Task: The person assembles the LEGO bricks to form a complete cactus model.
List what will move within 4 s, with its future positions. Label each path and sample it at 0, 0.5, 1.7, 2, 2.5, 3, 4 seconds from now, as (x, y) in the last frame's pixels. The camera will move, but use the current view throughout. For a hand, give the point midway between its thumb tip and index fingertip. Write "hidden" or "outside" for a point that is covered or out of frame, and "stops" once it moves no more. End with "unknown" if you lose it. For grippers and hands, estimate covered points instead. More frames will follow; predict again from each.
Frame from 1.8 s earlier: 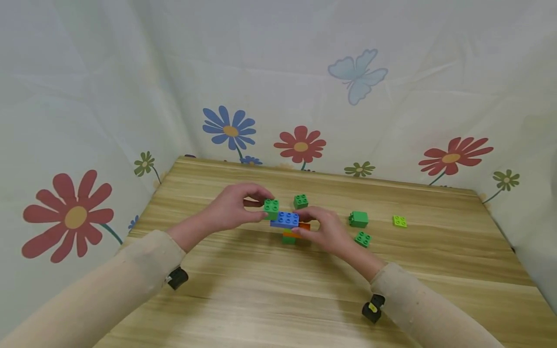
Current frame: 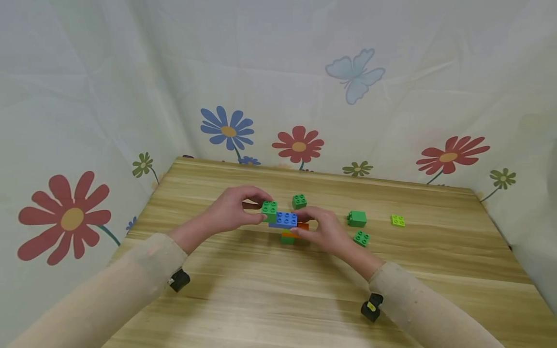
left hand: (264, 209) (260, 209) (278, 240) (285, 240) (286, 233) (285, 228) (284, 225)
right hand: (286, 222) (286, 222) (291, 219) (299, 215) stops

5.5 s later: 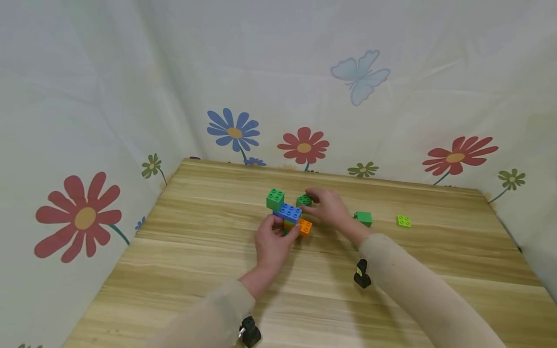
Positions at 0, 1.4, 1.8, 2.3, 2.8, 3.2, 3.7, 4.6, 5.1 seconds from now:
green square brick: (304, 201) (310, 205) (314, 208) (315, 207) (313, 219) stops
right hand: (296, 199) (303, 203) (307, 204) (309, 206) (306, 217) (303, 220) stops

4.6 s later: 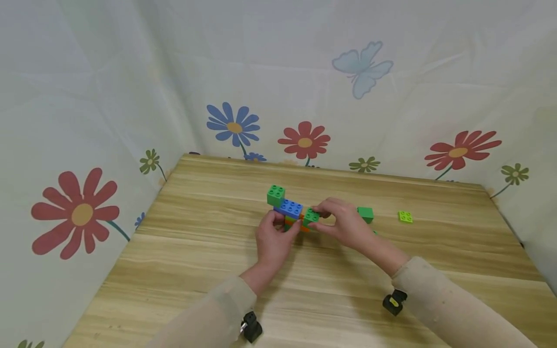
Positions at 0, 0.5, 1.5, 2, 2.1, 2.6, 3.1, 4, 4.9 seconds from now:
green square brick: (311, 217) (312, 217) (327, 217) (330, 226) stops
right hand: (304, 218) (305, 219) (319, 216) (322, 224) (322, 225) (336, 218) (376, 209) (396, 212) (392, 212)

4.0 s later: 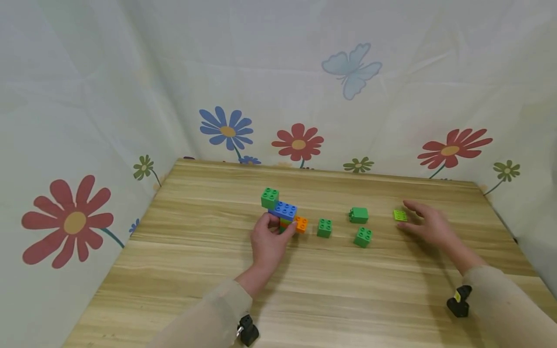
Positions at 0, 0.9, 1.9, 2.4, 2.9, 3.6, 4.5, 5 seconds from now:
lime green flat brick: (400, 216) (400, 214) (356, 202) (320, 215) (309, 221) (307, 221) (308, 222) (305, 226)
right hand: (391, 211) (387, 212) (346, 202) (310, 214) (299, 219) (297, 222) (296, 222) (302, 220)

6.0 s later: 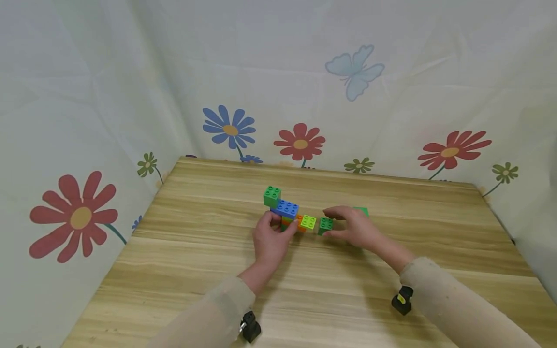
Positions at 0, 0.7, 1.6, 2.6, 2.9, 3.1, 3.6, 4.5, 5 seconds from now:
green square brick: (326, 226) (326, 218) (313, 214) (308, 217) (308, 217) (308, 217) (308, 217) (310, 213) (310, 213)
left hand: (285, 221) (285, 220) (285, 220) (285, 220) (285, 221) (284, 220) (285, 220) (278, 223) (263, 215)
right hand: (318, 222) (318, 214) (305, 212) (301, 217) (301, 219) (301, 217) (301, 217) (301, 213) (301, 211)

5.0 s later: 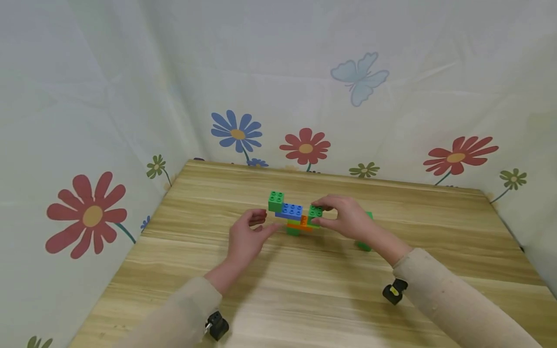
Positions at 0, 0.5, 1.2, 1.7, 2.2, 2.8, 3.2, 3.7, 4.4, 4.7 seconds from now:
left hand: (268, 217) (267, 207) (271, 202) (273, 205) stops
right hand: (306, 214) (305, 214) (306, 212) (309, 211) (319, 207) (348, 209) (356, 217) (363, 232) (359, 238) (359, 238)

